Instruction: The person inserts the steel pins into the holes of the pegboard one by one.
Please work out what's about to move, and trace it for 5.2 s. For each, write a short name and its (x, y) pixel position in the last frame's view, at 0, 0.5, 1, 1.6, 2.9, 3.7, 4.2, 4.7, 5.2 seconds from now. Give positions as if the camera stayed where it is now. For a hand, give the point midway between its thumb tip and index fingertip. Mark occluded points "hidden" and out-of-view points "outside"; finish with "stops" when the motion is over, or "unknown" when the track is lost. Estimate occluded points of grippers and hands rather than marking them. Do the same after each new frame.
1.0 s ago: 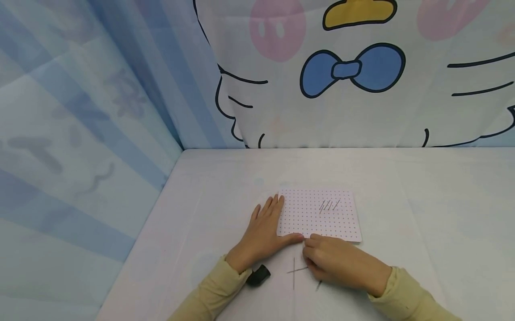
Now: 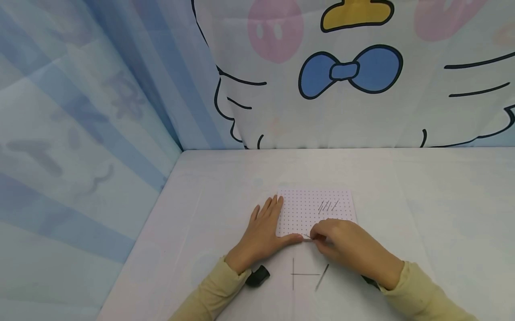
thin steel pin: (308, 236) (321, 219) (324, 211) stops
thin steel pin: (306, 275) (306, 275) (306, 275) (306, 275) (306, 275) (300, 267) (301, 267) (304, 258) (316, 239)
right hand: (315, 240) (325, 223) (326, 214) (325, 214) (308, 256) (308, 267) (308, 261) (312, 258) (319, 239)

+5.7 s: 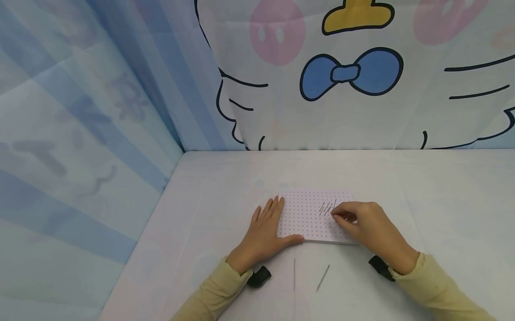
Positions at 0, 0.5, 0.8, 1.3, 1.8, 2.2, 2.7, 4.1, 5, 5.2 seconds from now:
thin steel pin: (323, 277) (323, 277) (323, 277) (323, 277) (323, 277) (323, 277) (323, 277) hidden (321, 242) (326, 232)
right hand: (333, 218) (332, 215) (330, 215) (330, 215) (335, 214) (331, 229) (322, 260) (318, 275) (324, 243) (330, 234)

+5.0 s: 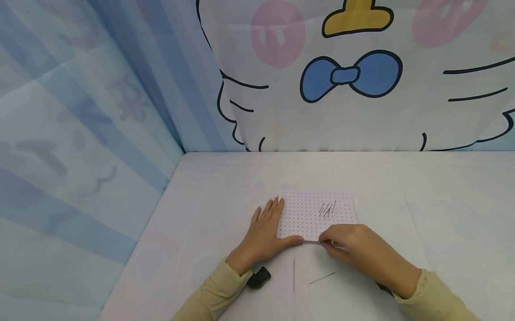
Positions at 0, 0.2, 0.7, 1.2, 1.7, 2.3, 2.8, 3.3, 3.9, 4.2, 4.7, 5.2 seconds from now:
thin steel pin: (320, 243) (325, 232) (333, 215) stops
right hand: (323, 244) (329, 235) (336, 219) (337, 216) (335, 215) (338, 221) (325, 243) (318, 262) (320, 279) (322, 278) (323, 277) (321, 273)

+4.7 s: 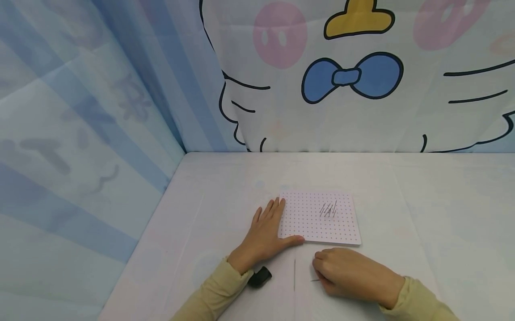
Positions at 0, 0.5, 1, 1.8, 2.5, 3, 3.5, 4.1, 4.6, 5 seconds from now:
thin steel pin: (317, 280) (315, 273) (319, 250) (323, 220) (322, 218) stops
right hand: (323, 276) (321, 273) (323, 249) (327, 222) (324, 221) (327, 221) (317, 237) (297, 270) (295, 280) (297, 279)

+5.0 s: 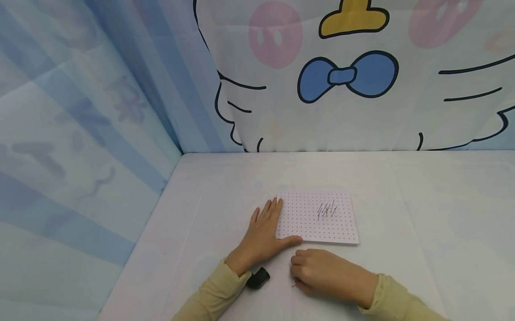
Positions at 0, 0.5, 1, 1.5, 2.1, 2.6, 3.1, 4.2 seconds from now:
thin steel pin: (295, 284) (297, 273) (300, 261) (308, 243) (323, 219) (323, 218) (325, 217) hidden
right hand: (296, 279) (295, 276) (301, 260) (312, 245) (327, 221) stops

